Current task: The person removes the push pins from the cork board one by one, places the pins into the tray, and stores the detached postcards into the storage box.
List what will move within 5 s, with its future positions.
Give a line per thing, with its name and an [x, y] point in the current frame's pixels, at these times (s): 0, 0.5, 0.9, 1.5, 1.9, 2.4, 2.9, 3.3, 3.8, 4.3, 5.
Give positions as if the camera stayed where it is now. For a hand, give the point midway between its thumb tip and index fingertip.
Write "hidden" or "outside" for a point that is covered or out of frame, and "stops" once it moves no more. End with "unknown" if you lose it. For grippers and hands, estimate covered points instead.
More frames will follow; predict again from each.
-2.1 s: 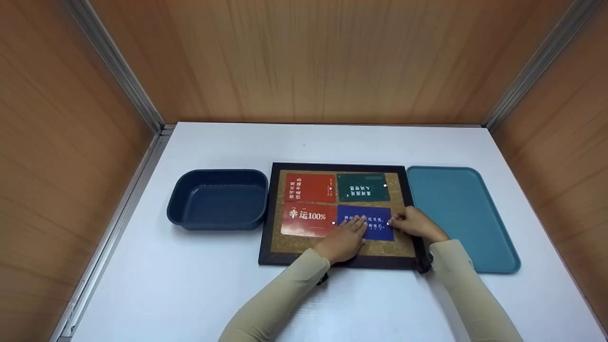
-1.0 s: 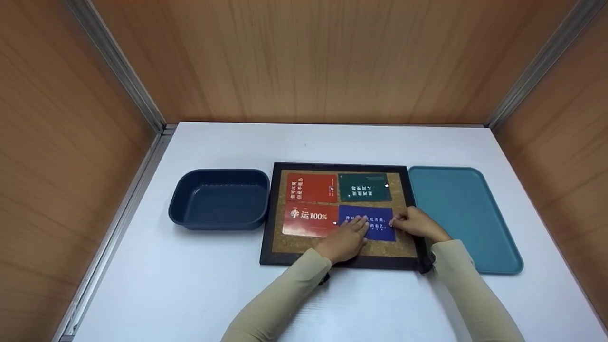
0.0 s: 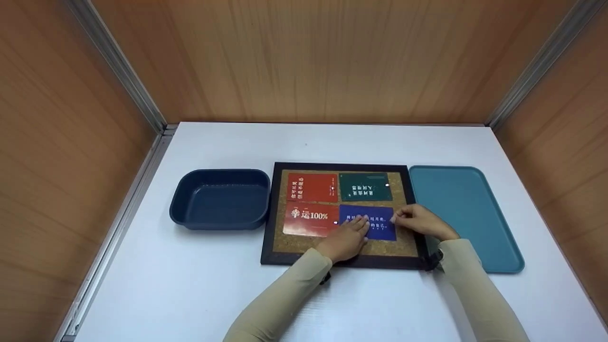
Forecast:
small push pin: [392, 219] [399, 213] [410, 207] [428, 200] [436, 201] [443, 204] [447, 206] [449, 206] [452, 210] stops
right hand: [389, 222] [396, 214] [408, 207] [426, 200] [434, 201] [442, 205] [445, 207] [447, 207] [451, 211] stops

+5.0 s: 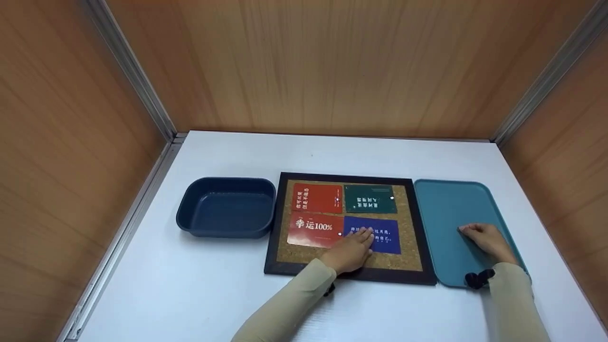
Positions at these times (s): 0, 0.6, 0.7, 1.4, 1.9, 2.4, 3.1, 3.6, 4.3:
right hand: [458, 231] [458, 233] [458, 233] [458, 232] [460, 229] [459, 218] [446, 204] [427, 208] [410, 217]

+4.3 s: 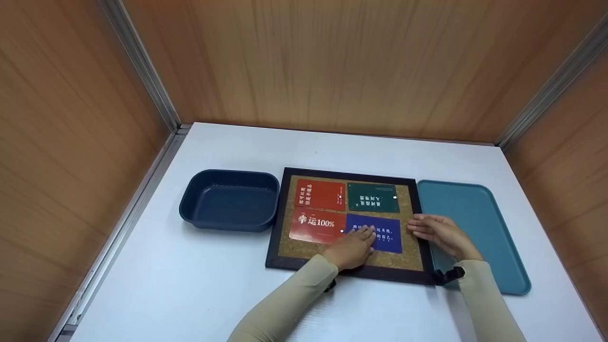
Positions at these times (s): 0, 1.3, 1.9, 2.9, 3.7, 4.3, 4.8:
right hand: [412, 217] [405, 220] [404, 219] [396, 222] [394, 228] stops

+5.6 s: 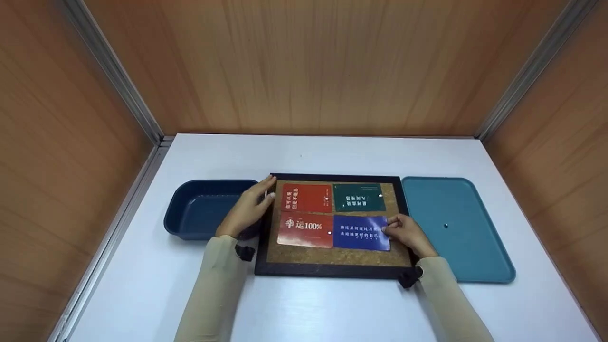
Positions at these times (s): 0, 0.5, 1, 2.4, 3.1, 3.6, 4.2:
blue postcard with white text: [361, 233] [361, 233] [361, 233] [361, 233] [362, 233] [363, 227] [357, 210]
right hand: [381, 227] [381, 227] [380, 227] [380, 227] [380, 227] [383, 222] [379, 206]

